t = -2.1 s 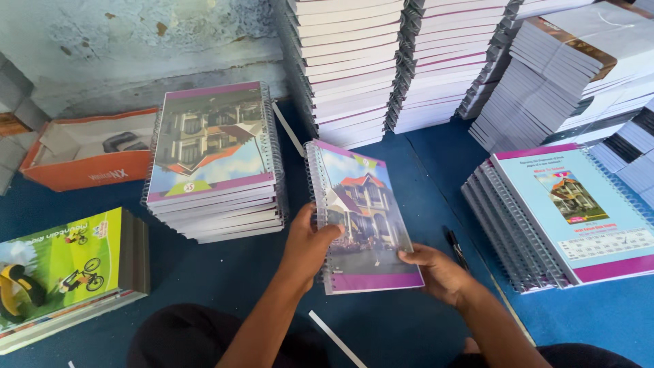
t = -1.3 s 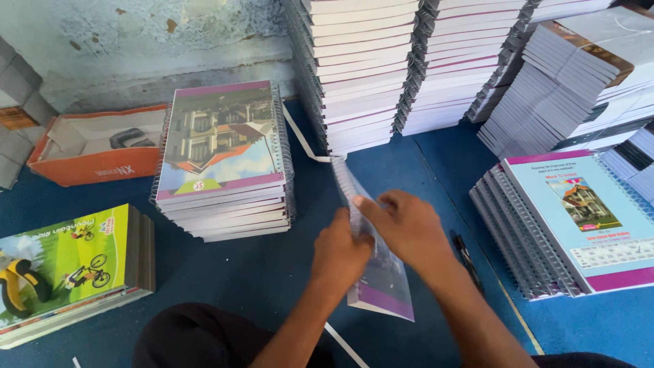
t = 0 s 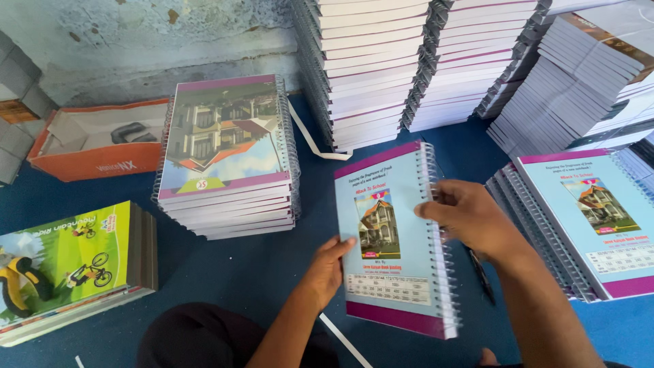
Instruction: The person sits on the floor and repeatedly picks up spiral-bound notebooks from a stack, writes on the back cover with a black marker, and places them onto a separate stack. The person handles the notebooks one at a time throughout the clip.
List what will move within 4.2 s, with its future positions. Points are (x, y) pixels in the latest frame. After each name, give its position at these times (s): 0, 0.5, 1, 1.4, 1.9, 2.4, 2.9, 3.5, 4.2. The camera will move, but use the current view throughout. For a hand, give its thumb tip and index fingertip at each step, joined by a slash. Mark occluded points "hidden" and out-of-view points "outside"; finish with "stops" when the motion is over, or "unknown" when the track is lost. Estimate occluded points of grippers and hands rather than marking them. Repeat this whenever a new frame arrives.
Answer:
spiral notebook with purple trim and house picture: (393, 240) (390, 249) (382, 243) stops
black marker: (480, 274) hidden hidden hidden (474, 259) (482, 245) (464, 263) (449, 261) (433, 278)
left hand: (352, 236)/(359, 236) (355, 243)/(342, 230) (354, 239)/(342, 227) (351, 241)/(340, 231) (356, 249)/(346, 231) stops
right hand: (421, 210)/(423, 204) (431, 225)/(430, 216) (426, 230)/(431, 213) (448, 240)/(454, 228) (470, 267)/(487, 273) (481, 247)/(485, 251) (461, 254)/(463, 259) (437, 257)/(431, 250) (414, 275)/(408, 270)

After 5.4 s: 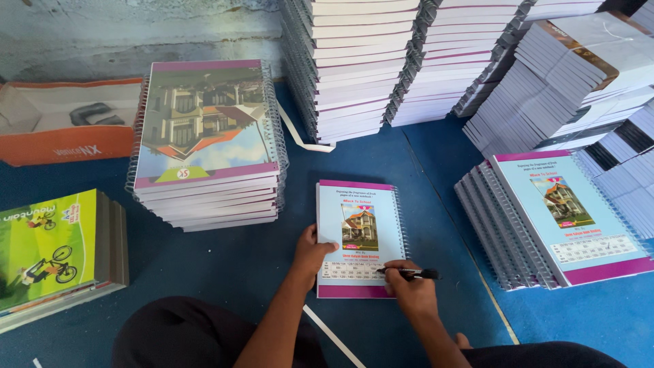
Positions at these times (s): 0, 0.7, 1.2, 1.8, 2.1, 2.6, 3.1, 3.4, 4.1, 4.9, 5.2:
spiral notebook with purple trim and house picture: (361, 239) (361, 239) (361, 239) (364, 235) (365, 228) (404, 209) (413, 229) (404, 237) (471, 201) (613, 214) (603, 218)
black marker: (409, 273) (439, 252) (432, 259) (433, 266) stops
left hand: (336, 246)/(325, 226) (336, 246)/(324, 227) (336, 247)/(324, 228) (341, 241)/(330, 213) (348, 231)/(340, 196) (384, 217)/(410, 181) (393, 215)/(434, 196) (384, 201)/(432, 177) (383, 189)/(370, 186) (561, 200)/(548, 190) (553, 205)/(531, 190)
right hand: (390, 273)/(385, 269) (416, 248)/(410, 268) (424, 265)/(439, 281) (427, 250)/(444, 270) (433, 239)/(441, 245) (448, 228)/(478, 201) (446, 254)/(443, 236) (437, 262)/(434, 245) (514, 233)/(507, 217) outside/(644, 234) (647, 247)/(645, 245)

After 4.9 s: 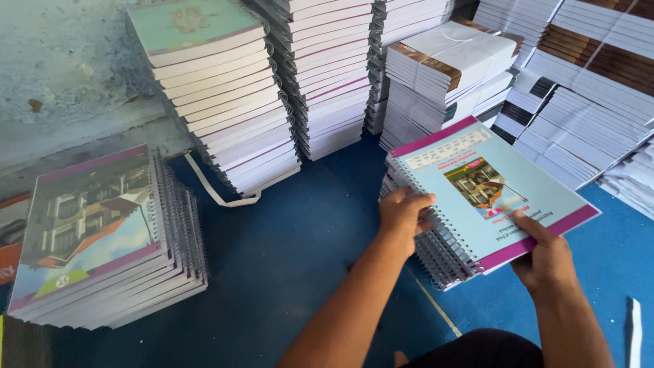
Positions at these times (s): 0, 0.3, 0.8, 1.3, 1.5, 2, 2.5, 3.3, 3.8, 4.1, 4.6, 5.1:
spiral notebook with purple trim and house picture: (490, 194) (489, 198) (476, 203) (472, 205) (469, 205) stops
spiral notebook with purple trim and house picture: (90, 223) (90, 223) (90, 223) (90, 223) (90, 223) (90, 223) (90, 223) (90, 223) (90, 223) (90, 223) (94, 225) (148, 238)
left hand: (434, 197)/(428, 189) (436, 202)/(421, 191) (430, 208)/(421, 200) (429, 208)/(412, 200) (428, 208)/(408, 200) (392, 221)/(391, 216) (288, 274)/(297, 271) (226, 289)/(234, 287) (229, 289)/(238, 285) (226, 285)/(236, 278) (223, 280)/(234, 277) (216, 279)/(225, 277)
right hand: (518, 212)/(515, 205) (517, 217)/(523, 214) (509, 215)/(520, 215) (513, 226)/(549, 233) (510, 230)/(564, 238) (501, 217)/(546, 201) (368, 255)/(384, 221) (328, 290)/(345, 254) (209, 241)/(236, 221) (154, 221)/(176, 222) (141, 231)/(160, 235) (197, 240)/(196, 239)

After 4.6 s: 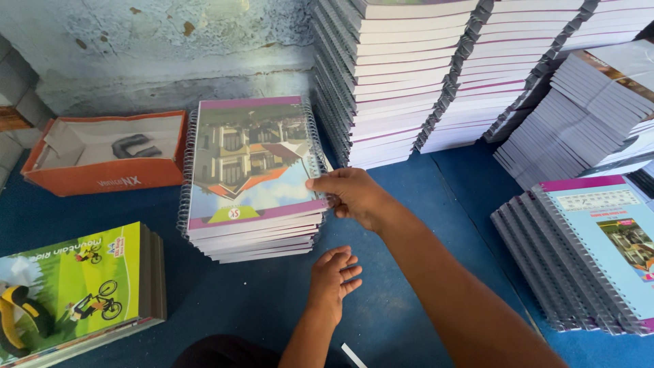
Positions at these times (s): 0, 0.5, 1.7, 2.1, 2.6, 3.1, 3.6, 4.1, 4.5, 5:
spiral notebook with purple trim and house picture: (255, 162) (302, 190) (418, 265) (436, 272) (457, 265) (423, 263) (491, 272) (456, 273) (441, 270) (410, 262)
left hand: (347, 251)/(350, 249) (338, 247)/(339, 247) (345, 242)/(370, 242) (405, 263)/(392, 244) (433, 258)/(421, 231) (419, 265)/(413, 232) (445, 304)/(456, 262) (429, 290)/(460, 276) (400, 265)/(406, 258) (355, 260)/(343, 232)
right hand: (309, 183)/(319, 190) (361, 208)/(349, 204) (469, 285)/(458, 258) (485, 291)/(478, 265) (512, 262)/(482, 270) (470, 271)/(457, 271) (498, 247)/(457, 268) (506, 249)/(477, 253) (482, 270)/(473, 262) (449, 280)/(454, 264)

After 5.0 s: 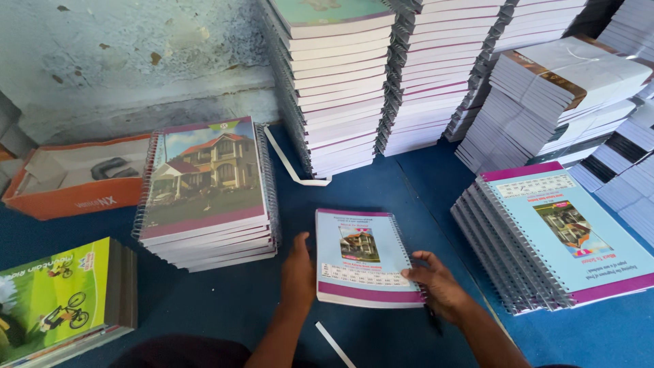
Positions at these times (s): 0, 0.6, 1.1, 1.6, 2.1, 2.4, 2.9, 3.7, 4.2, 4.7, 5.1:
black marker: (434, 321) (434, 321) (434, 321) (426, 295) (442, 266) (431, 273) (408, 290) (404, 293) (406, 290) (434, 265) (438, 287)
left hand: (317, 260)/(305, 234) (316, 271)/(327, 274) (331, 278)/(325, 269) (331, 273)/(327, 262) stops
right hand: (403, 271)/(412, 256) (404, 277)/(410, 271) (425, 280)/(433, 284) (427, 305)/(439, 312) (437, 262)/(436, 270) (422, 268)/(417, 269) (393, 292)/(389, 287) (388, 294)/(384, 293) (391, 294)/(389, 290) (420, 263)/(431, 288) (426, 287)/(444, 305)

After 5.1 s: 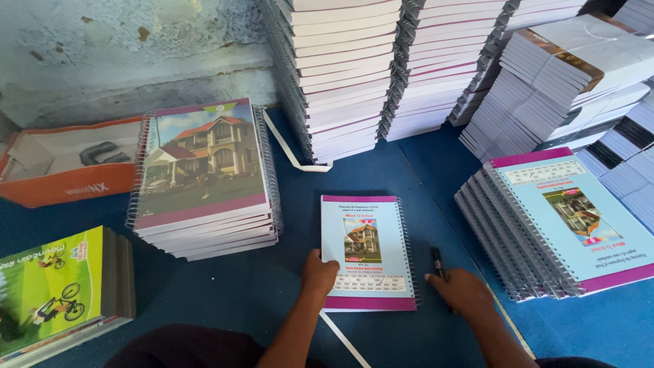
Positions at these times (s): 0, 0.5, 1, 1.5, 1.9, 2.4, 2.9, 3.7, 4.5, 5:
spiral notebook with purple trim and house picture: (366, 252) (369, 252) (372, 245) (375, 228) (415, 210) (551, 191) (617, 206) (598, 216) (588, 215) (588, 215)
black marker: (441, 276) (437, 278) (443, 296) stops
left hand: (336, 264)/(330, 254) (343, 249)/(343, 248) (348, 243)/(347, 237) (347, 225)/(345, 220) (382, 210)/(375, 199) (516, 188)/(500, 179) (579, 206)/(578, 206) (572, 222)/(560, 224) (434, 226)/(430, 240) (339, 239)/(343, 246)
right hand: (428, 276)/(446, 294) (429, 270)/(447, 290) (422, 253)/(428, 247) (416, 244)/(409, 244) (468, 217)/(461, 213) (619, 191)/(600, 193) outside (649, 217)/(647, 212) (571, 193)/(577, 177) (418, 253)/(417, 243)

